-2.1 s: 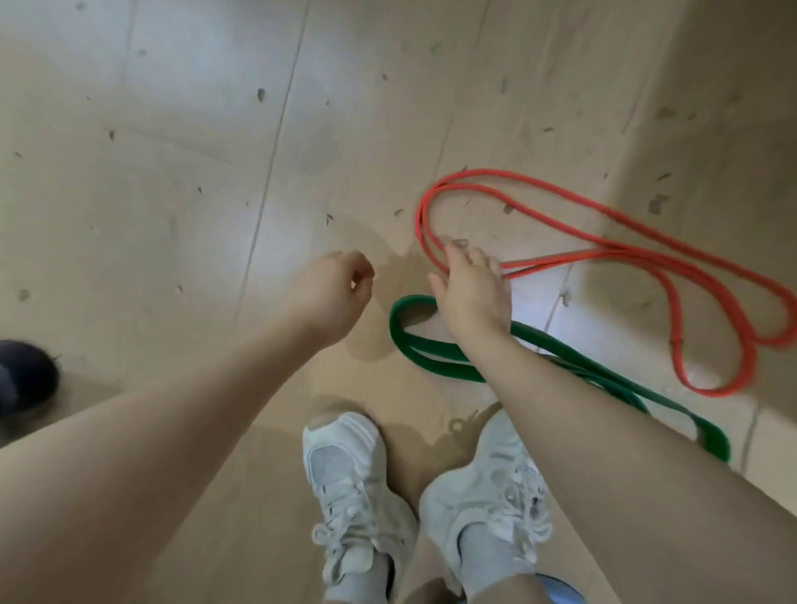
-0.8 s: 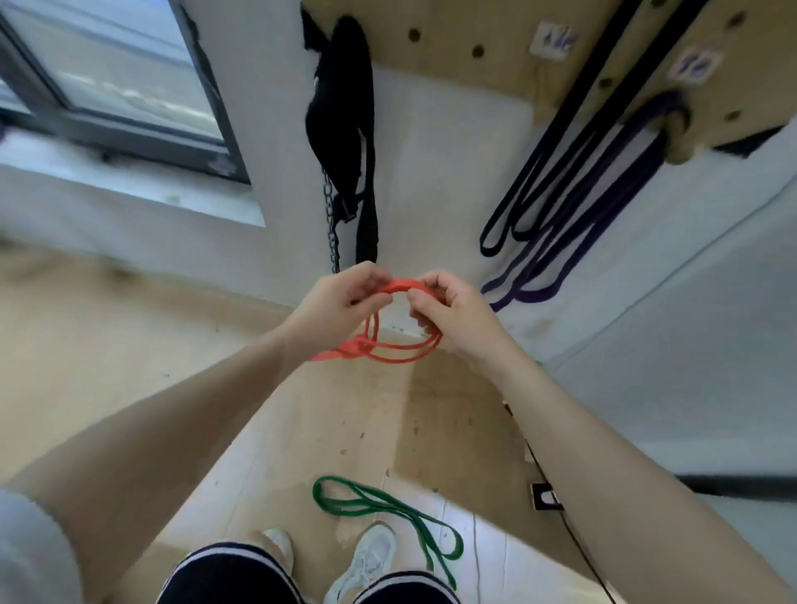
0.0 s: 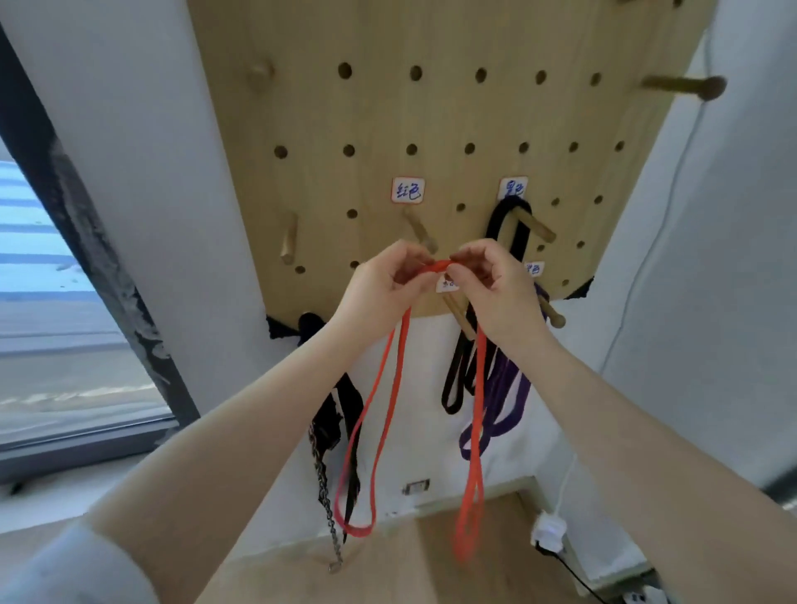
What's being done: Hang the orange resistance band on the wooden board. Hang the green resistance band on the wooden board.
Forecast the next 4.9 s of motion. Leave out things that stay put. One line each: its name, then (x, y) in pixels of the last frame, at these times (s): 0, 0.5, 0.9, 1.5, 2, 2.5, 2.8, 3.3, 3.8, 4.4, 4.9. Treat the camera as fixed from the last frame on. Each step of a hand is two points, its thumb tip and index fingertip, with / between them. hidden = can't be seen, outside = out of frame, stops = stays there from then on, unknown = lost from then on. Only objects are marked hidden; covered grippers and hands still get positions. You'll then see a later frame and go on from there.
orange resistance band: (400, 367) (389, 334) (419, 327) (386, 318) (394, 303) stops
green resistance band: outside outside outside outside outside outside outside outside (402, 603) (481, 461) (453, 366)
left hand: (435, 273)/(435, 261) (401, 215)/(405, 204) (398, 209)/(398, 194) (430, 403)/(434, 391) outside outside outside outside (412, 562)/(411, 517) (480, 355)/(483, 335) (454, 300)/(449, 284)
right hand: (448, 265)/(449, 255) (418, 205)/(418, 202) (419, 208)/(429, 210) (449, 417)/(449, 410) outside outside outside outside (424, 565)/(426, 531) (490, 351)/(489, 334) (463, 297)/(462, 286)

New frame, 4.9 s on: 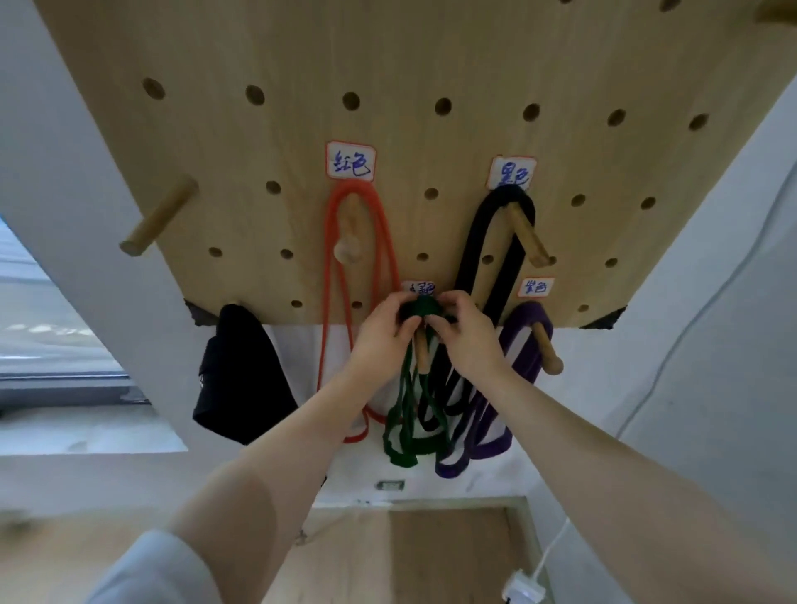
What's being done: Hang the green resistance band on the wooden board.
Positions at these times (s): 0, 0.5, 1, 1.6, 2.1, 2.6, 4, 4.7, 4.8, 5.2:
orange resistance band: (339, 286) (339, 286) (339, 286) (346, 314) (344, 327) (348, 311) (354, 332) (354, 332) (358, 337) (347, 345)
green resistance band: (410, 392) (410, 392) (401, 389) (389, 370) (385, 376) (403, 381) stops
left hand: (416, 315)/(416, 292) (397, 355)/(396, 315) (388, 392)/(396, 362) (350, 405)/(358, 374) (362, 404)/(371, 380) (387, 399)/(382, 388) (367, 418)/(371, 425) (345, 437)/(348, 415) (362, 420)/(359, 406) (340, 436)/(344, 436)
right hand: (429, 313)/(434, 296) (422, 368)/(433, 352) (440, 364)/(442, 384) (371, 391)/(397, 388) (385, 391)/(393, 379) (414, 391)/(428, 388) (434, 399)/(434, 419) (391, 439)/(395, 435) (385, 438)/(387, 444) (358, 425)/(355, 435)

